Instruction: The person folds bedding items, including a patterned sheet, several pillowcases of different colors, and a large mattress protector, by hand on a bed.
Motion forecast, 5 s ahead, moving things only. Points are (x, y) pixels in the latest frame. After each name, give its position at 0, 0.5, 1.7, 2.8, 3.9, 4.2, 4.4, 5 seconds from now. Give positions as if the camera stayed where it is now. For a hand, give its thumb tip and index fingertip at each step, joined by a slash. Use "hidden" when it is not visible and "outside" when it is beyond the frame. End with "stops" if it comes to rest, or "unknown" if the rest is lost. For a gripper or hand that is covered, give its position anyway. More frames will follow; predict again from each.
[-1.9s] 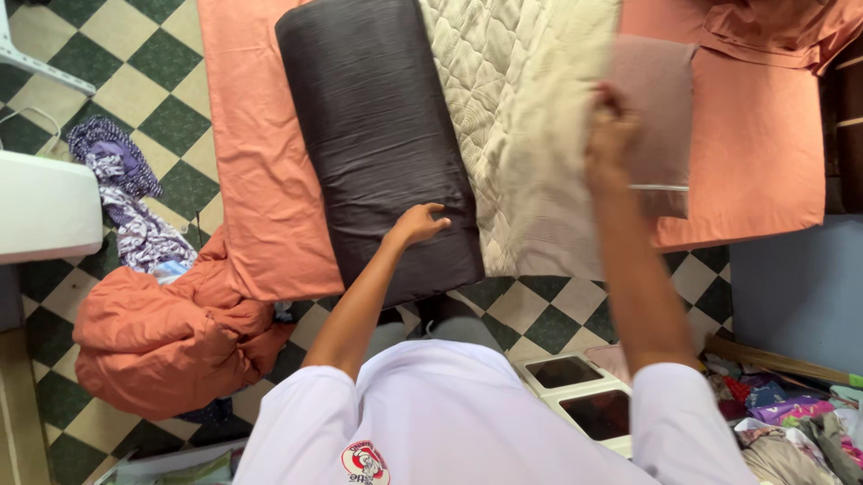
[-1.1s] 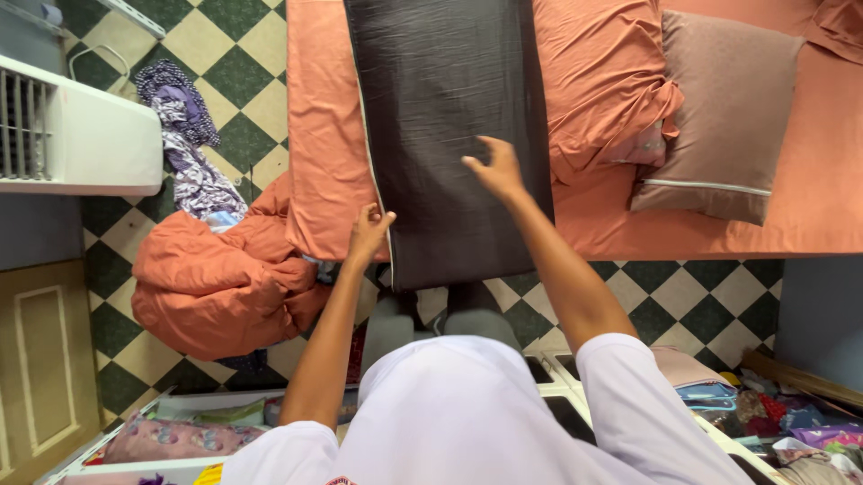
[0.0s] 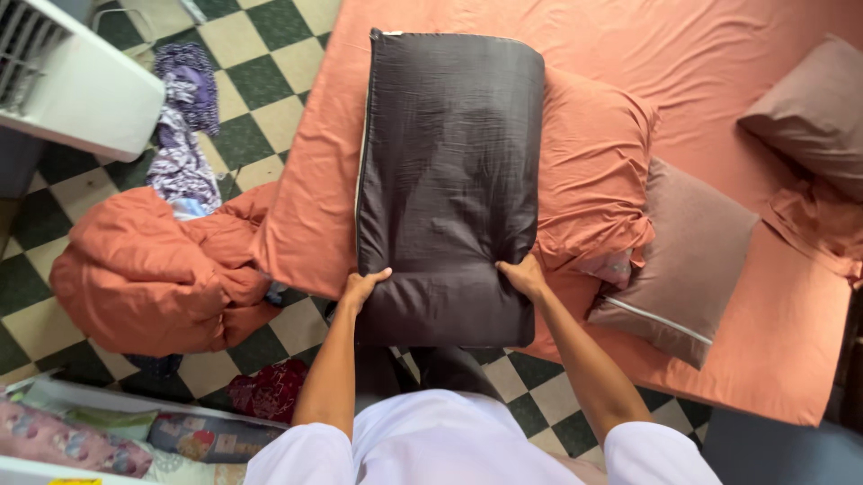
dark mattress protector with cream quilted lining: (449, 186) (409, 183) (193, 187) (271, 109) (274, 16) stops
left hand: (389, 270)/(373, 275) (312, 267)/(317, 273) outside (101, 2)/(111, 24) (171, 81)/(175, 86) (124, 75)/(136, 77) (60, 89)/(79, 88) outside/(19, 180)
right hand: (499, 263)/(512, 253) (422, 234)/(435, 205) (85, 202)/(109, 180) (234, 24)/(250, 22) (215, 66)/(235, 68) (178, 49)/(193, 47) (121, 44)/(137, 41) (35, 109)/(52, 101)

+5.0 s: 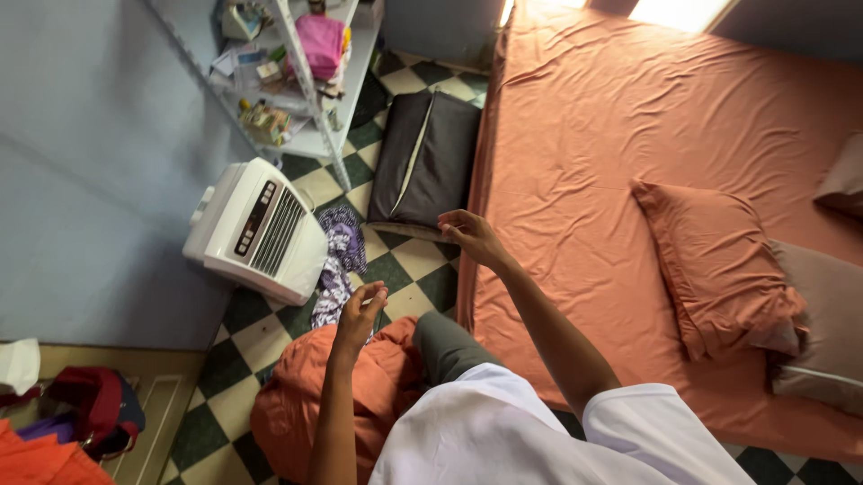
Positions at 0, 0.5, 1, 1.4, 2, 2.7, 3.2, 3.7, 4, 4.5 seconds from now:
orange pillow with patterned insert showing: (717, 269) (717, 269) (717, 269) (717, 269) (717, 269) (717, 269) (717, 269) (717, 269) (717, 269) (760, 288)
left hand: (382, 293)/(382, 286) (398, 293)/(398, 283) (457, 302)/(455, 293) (570, 320)/(565, 311) (731, 396)/(726, 386) (815, 408)/(805, 399) (857, 399)/(846, 391) (845, 375)/(833, 370) outside/(853, 360) outside/(859, 376)
right hand: (444, 227)/(441, 220) (492, 244)/(488, 236) (549, 269)/(544, 259) (680, 344)/(674, 332) (830, 431)/(815, 417) outside outside outside outside (859, 359)/(860, 345)

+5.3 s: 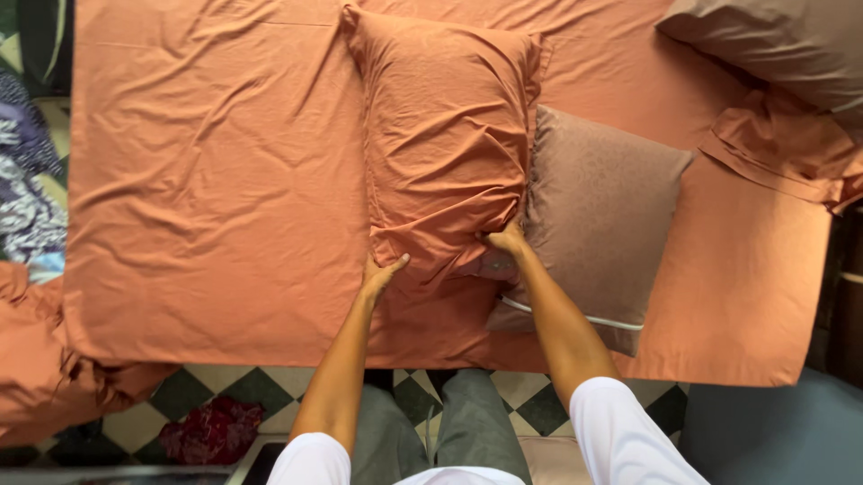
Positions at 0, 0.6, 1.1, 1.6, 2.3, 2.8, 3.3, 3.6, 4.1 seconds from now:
orange pillow with patterned insert showing: (445, 148) (428, 213) (403, 236) (361, 237) stops
brown pillow with white stripe: (600, 229) (600, 229) (600, 229) (577, 236) (643, 285) (516, 314) (387, 272) (379, 267) (336, 234)
left hand: (407, 256)/(377, 243) (306, 195)/(304, 171) (365, 277)/(346, 238) (414, 307)/(395, 269) (458, 313)/(439, 281) (351, 282)/(341, 262) (275, 342)/(253, 305) (315, 351)/(301, 311) (367, 355)/(361, 316)
right hand: (473, 231)/(525, 202) (354, 317)/(372, 319) (450, 283)/(454, 273) (544, 299)/(550, 324) (640, 302)/(689, 296) (579, 443)/(619, 379) (502, 341)/(525, 332) (440, 368)/(454, 345) (429, 384)/(445, 359)

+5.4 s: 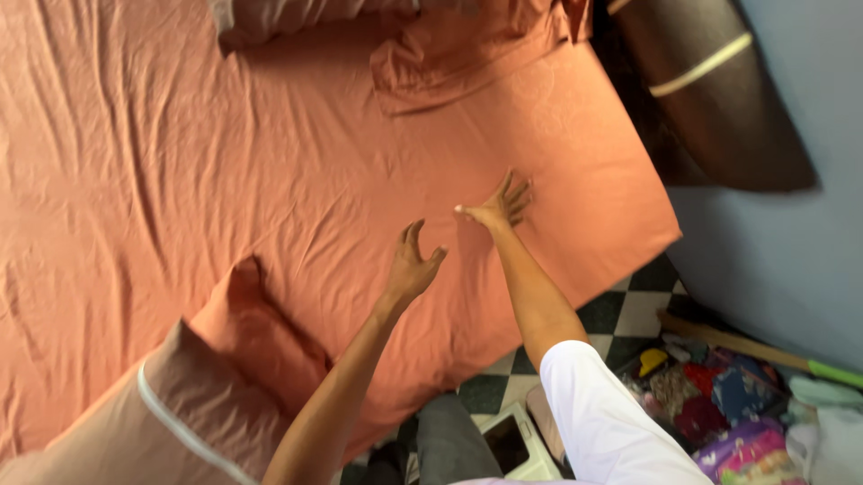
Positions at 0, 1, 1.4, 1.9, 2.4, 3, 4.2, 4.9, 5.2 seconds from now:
brown pillow with white stripe: (324, 16) outside (419, 144) (445, 307) outside (139, 401) (157, 426) (160, 413) (160, 413)
left hand: (443, 248)/(418, 218) (383, 92)/(383, 101) (447, 250)/(449, 248) (339, 365)/(352, 356) outside (172, 481)/(182, 477) outside outside outside/(124, 471)
right hand: (457, 212)/(513, 171) (475, 180)/(526, 166) (516, 174)/(555, 173) (505, 246)/(542, 229) outside outside/(63, 477) (298, 422)/(309, 414) (254, 464)/(248, 435) (229, 478)/(210, 452)

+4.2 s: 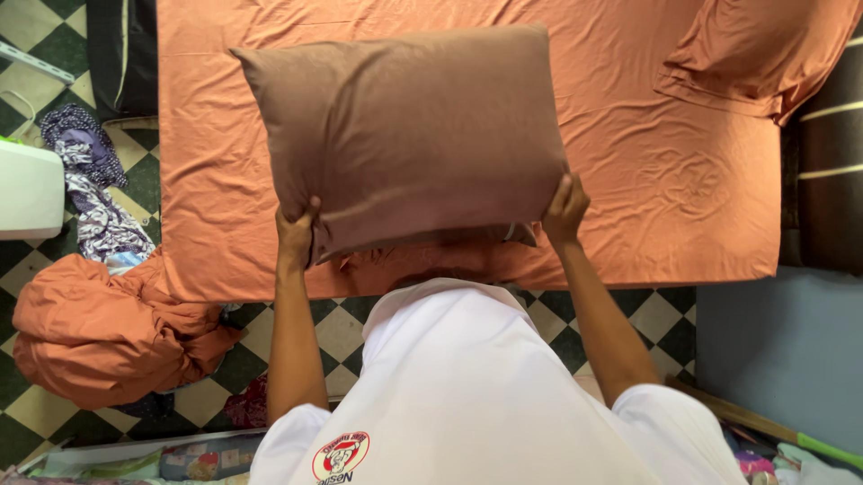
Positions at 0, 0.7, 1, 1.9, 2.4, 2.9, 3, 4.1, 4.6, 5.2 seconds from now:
orange pillow with loose pillowcase: (755, 51) (755, 51) (755, 51) (755, 51) (755, 51) (755, 51) (755, 51) outside (843, 26) (826, 132)
left hand: (319, 199)/(314, 201) (396, 189)/(370, 147) (419, 195)/(390, 145) (540, 211)/(546, 183) (624, 176)/(636, 150) (679, 111)/(690, 86) (676, 96)/(686, 74) (725, 77)/(729, 81) (762, 148)/(756, 150) (586, 169)/(577, 155)
right hand: (565, 175)/(556, 185) (507, 191)/(522, 163) (469, 197)/(475, 164) (608, 208)/(614, 200) (664, 183)/(658, 183) (653, 157)/(696, 174) (646, 157)/(701, 180) (698, 127)/(712, 163) (782, 115)/(806, 120) (801, 130)/(819, 115)

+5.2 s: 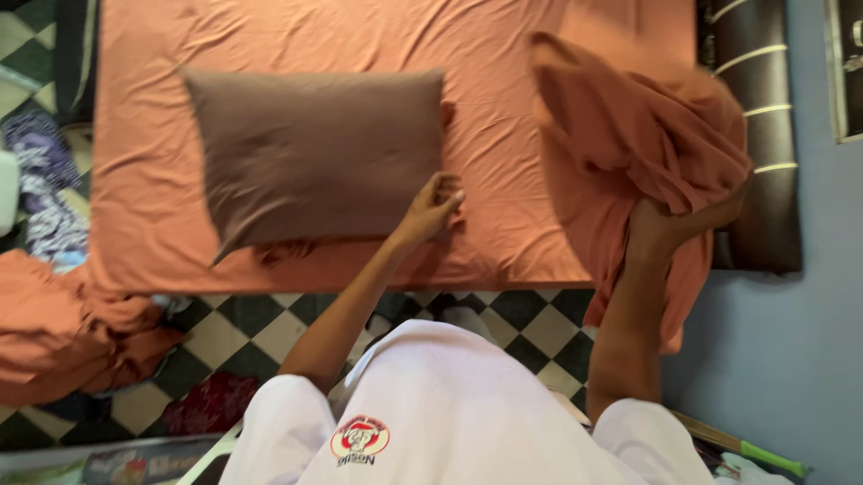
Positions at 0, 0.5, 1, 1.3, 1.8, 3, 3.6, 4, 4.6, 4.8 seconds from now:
orange pillow with loose pillowcase: (645, 155) (458, 91) (315, 81) (322, 104) (310, 120) (306, 177) (334, 174) (308, 172) stops
left hand: (464, 193)/(460, 180) (167, 129)/(162, 106) (127, 100)/(121, 124) (193, 136)/(166, 158) (249, 101)/(212, 66) (163, 149)/(182, 153) (191, 137)/(189, 152) (275, 130)/(250, 109) (309, 120)/(287, 90) (310, 121)/(287, 91)
right hand: (636, 156)/(666, 145) (509, 98)/(530, 92) (436, 8)/(443, 17) (421, 52)/(442, 48) (344, 67)/(366, 34) (426, 100)/(447, 90) (457, 99)/(480, 94) (362, 86)/(380, 65) (345, 103)/(351, 87) (342, 105)/(350, 84)

